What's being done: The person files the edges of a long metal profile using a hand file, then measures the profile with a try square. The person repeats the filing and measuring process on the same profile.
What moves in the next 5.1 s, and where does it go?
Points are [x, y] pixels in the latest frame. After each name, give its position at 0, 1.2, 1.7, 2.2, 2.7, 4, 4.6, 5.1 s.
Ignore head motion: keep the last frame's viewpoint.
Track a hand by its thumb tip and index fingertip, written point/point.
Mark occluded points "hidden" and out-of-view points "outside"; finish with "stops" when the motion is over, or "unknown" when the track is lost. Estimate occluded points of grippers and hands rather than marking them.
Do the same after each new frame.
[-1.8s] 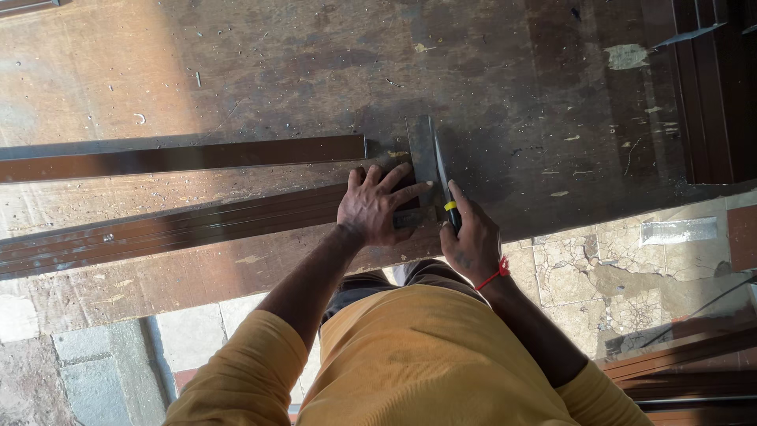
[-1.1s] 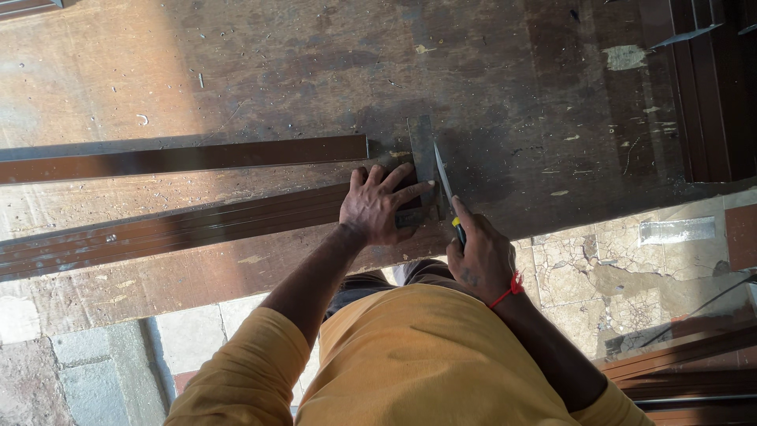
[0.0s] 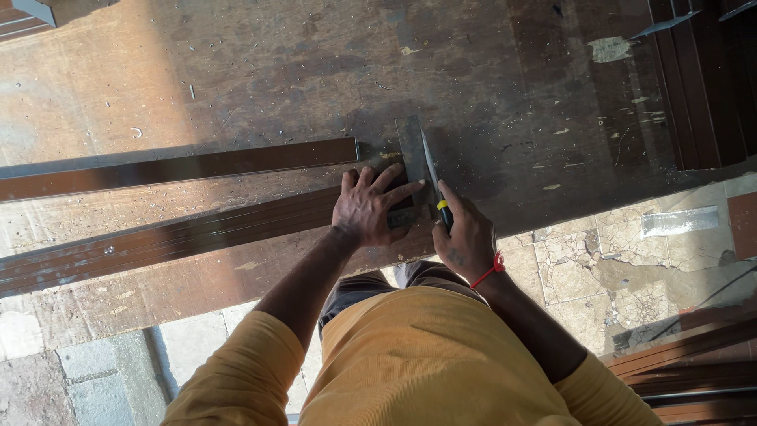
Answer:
hand file with black and yellow handle: [435, 181] [434, 177] [460, 144] [483, 142] stops
long brown metal profile: [172, 239] [171, 235] [162, 239] [165, 238] [169, 240] [183, 279] [148, 272] [120, 265]
long brown metal profile: [160, 170] [160, 170] [160, 170] [160, 170] [160, 170] [160, 170] [110, 217] [116, 213]
left hand: [404, 234]/[419, 183] [403, 232]/[419, 182] [402, 232]/[417, 182] [399, 233]/[413, 184] [402, 233]/[414, 182] [342, 246]/[319, 205] [338, 228]/[319, 198] [356, 221]/[339, 187]
right hand: [442, 219]/[444, 181] [442, 227]/[446, 185] [465, 187]/[468, 149] [448, 199]/[442, 186] [440, 217]/[438, 194] [476, 140]/[489, 118] [370, 143]/[371, 130] [374, 127]/[377, 124]

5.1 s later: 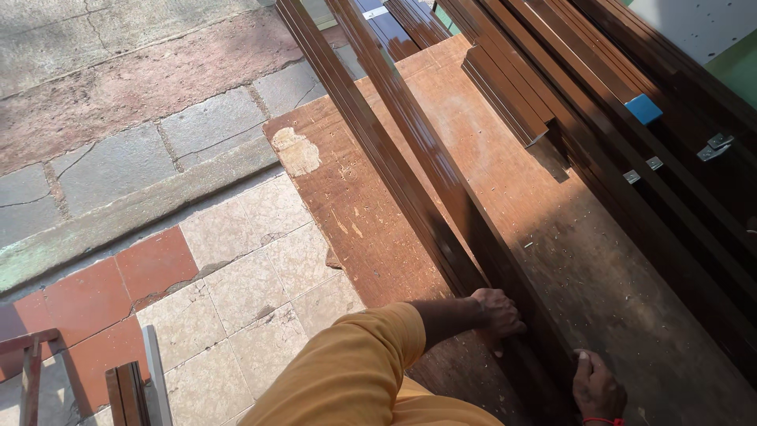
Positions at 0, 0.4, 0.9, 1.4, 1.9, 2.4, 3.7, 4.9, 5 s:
long brown metal profile: [396, 160] [375, 203] [371, 204] [372, 212] [366, 220] [384, 194] [443, 64] [500, 205] [500, 205]
long brown metal profile: [426, 142] [422, 156] [415, 162] [401, 168] [398, 176] [399, 183] [459, 48] [524, 221] [524, 221]
left hand: [497, 357]/[516, 329] [469, 387]/[506, 359] [481, 338]/[498, 327] [471, 365]/[494, 335] [468, 354]/[489, 350] [450, 339]/[495, 302] [431, 233]/[470, 202] [547, 240]/[592, 220] [544, 249]/[579, 227]
right hand: [583, 349]/[578, 347] [581, 349]/[586, 354] [557, 377]/[569, 358] [520, 417]/[561, 368] [503, 424]/[550, 376] [494, 411]/[548, 380] [552, 381]/[570, 383] [624, 376]/[651, 391] [620, 399]/[643, 412]

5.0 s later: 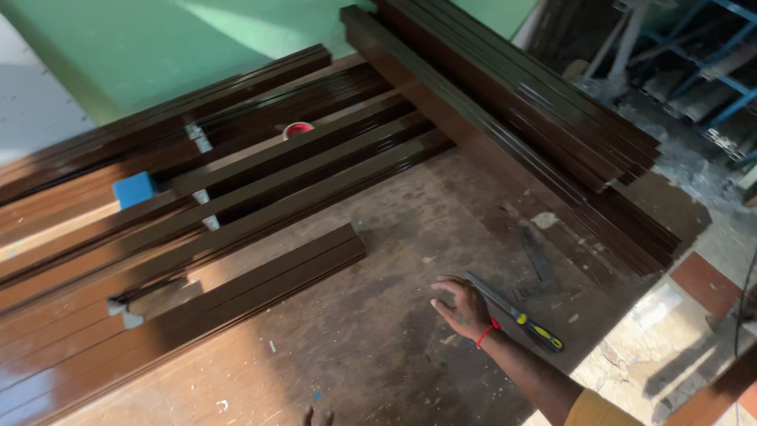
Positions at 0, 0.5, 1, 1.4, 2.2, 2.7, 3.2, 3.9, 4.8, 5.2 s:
hand file with black and yellow handle: [513, 312] [513, 312] [513, 312] [513, 312] [514, 354] [624, 397] [638, 412] [644, 422] [612, 417] [648, 420]
shorter brown grooved metal profile: [461, 112] [431, 103] [382, 157] [452, 326] outside outside [470, 420] [462, 415] [453, 409] [442, 398]
left hand: [324, 388]/[292, 360] [347, 401]/[317, 390] outside/[367, 416] [500, 364]/[446, 347] outside/[427, 394] [456, 385]/[454, 362] [462, 370]/[455, 346] [438, 389]/[460, 343] [438, 377]/[448, 347] [457, 352]/[424, 354]
right hand: [436, 299]/[438, 283] [484, 190]/[490, 148] [445, 243]/[434, 221] [499, 369]/[462, 326] [524, 367]/[505, 339] [618, 403]/[586, 361] [635, 416]/[597, 380] [643, 417]/[595, 385] [589, 404]/[548, 377] [645, 410]/[596, 384]

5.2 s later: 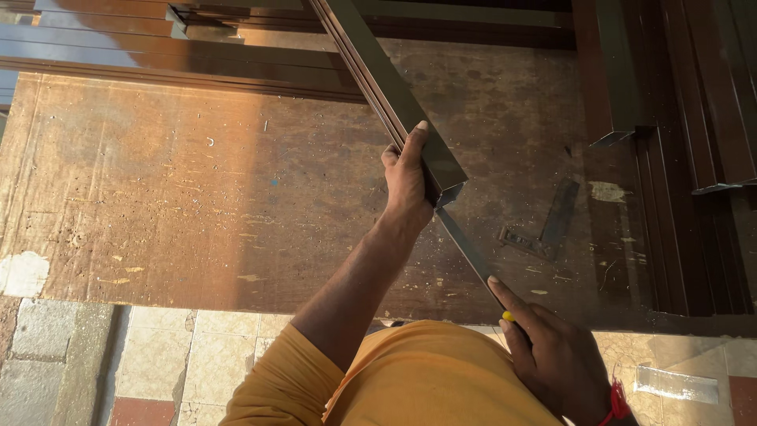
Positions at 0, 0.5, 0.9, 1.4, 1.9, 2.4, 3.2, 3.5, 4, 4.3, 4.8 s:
hand file with black and yellow handle: [490, 285] [480, 275] [463, 254] [442, 212] [452, 225] [499, 266] [481, 218] [488, 227] [497, 249] [486, 245] [525, 283]
shorter brown grooved metal profile: [369, 65] [364, 61] [368, 64] [373, 74] [374, 78] [391, 82] stops
left hand: [424, 126]/[410, 139] [417, 123]/[407, 140] [417, 123]/[403, 139] [420, 128]/[408, 140] [415, 125]/[408, 139] [432, 131]/[427, 134] [450, 152]/[417, 136] [451, 155]/[422, 139] [445, 150]/[424, 135] [447, 154]/[423, 139] [451, 147]/[399, 127]
right hand: [505, 323]/[494, 273] [492, 306]/[483, 256] [469, 275]/[460, 234] [445, 238]/[440, 204] [454, 250]/[446, 214] [513, 302]/[509, 263] [483, 244]/[479, 208] [489, 253]/[485, 217] [509, 265]/[497, 232] [495, 250]/[477, 221] [534, 325]/[531, 276]

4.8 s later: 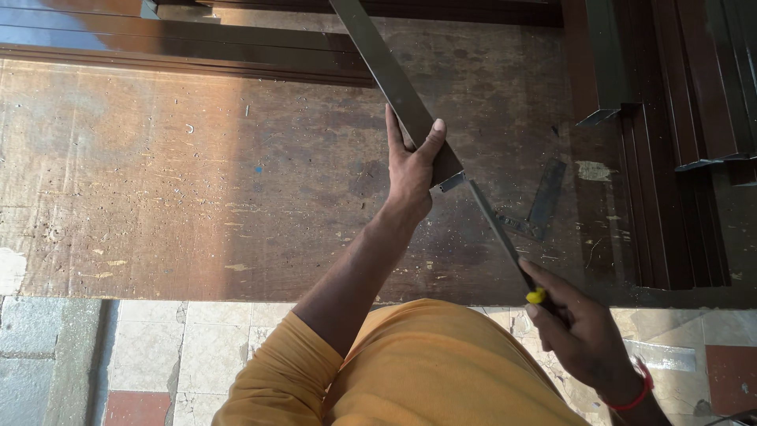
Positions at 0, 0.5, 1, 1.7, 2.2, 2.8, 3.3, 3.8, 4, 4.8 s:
hand file with black and yellow handle: [517, 263] [501, 245] [525, 224] [467, 171] [468, 169] [477, 167] [530, 199] [498, 189] [510, 187] [492, 232]
shorter brown grooved metal profile: [376, 57] [396, 57] [394, 49] [395, 34] [400, 30] [399, 26] [387, 32] [380, 23] [383, 39] [380, 67]
left hand: [440, 128]/[387, 109] [444, 123]/[404, 98] [447, 114]/[406, 89] [448, 108]/[409, 86] [449, 94]/[407, 77] [442, 96]/[401, 74] [439, 116]/[471, 114] [444, 120]/[474, 113] [443, 131]/[472, 124] [415, 129]/[441, 134]
right hand: [526, 304]/[522, 256] [501, 278]/[505, 237] [512, 238]/[524, 213] [467, 208]/[478, 194] [466, 202]/[478, 191] [470, 199]/[486, 184] [505, 237]/[531, 211] [487, 213]/[503, 193] [495, 227]/[524, 189] [505, 277]/[506, 238]

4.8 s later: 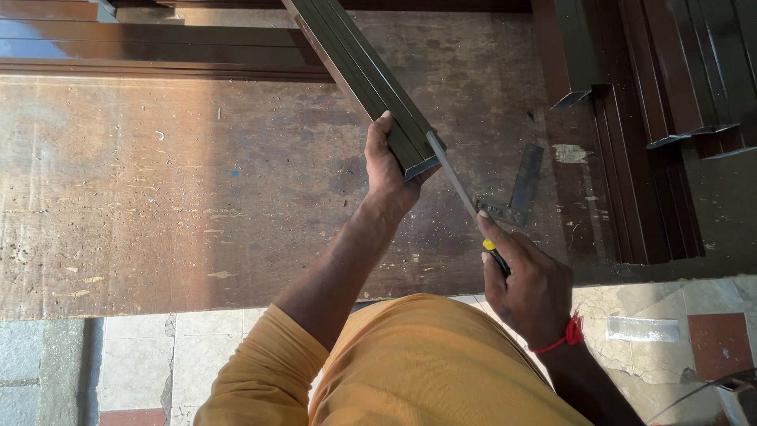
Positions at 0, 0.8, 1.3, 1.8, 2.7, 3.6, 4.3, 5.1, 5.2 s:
hand file with black and yellow handle: [472, 215] [457, 216] [467, 212] [453, 185] [460, 203] [475, 215] [465, 217] [499, 182] [522, 186]
shorter brown grooved metal profile: [345, 57] [345, 59] [350, 59] [365, 55] [347, 50] [308, 21] [140, 82] outside outside
left hand: [387, 118]/[414, 121] [393, 131]/[418, 131] [388, 128]/[422, 132] [404, 123]/[432, 128] [398, 131]/[429, 140] [411, 155]/[401, 135] [237, 188]/[166, 139] outside [265, 2]/outside
right hand: [489, 259]/[486, 220] [465, 236]/[460, 189] [485, 262]/[483, 225] [467, 232]/[465, 188] [474, 248]/[470, 208] [484, 259]/[488, 220] [473, 251]/[479, 209] [495, 225]/[503, 191] [507, 220]/[507, 195]

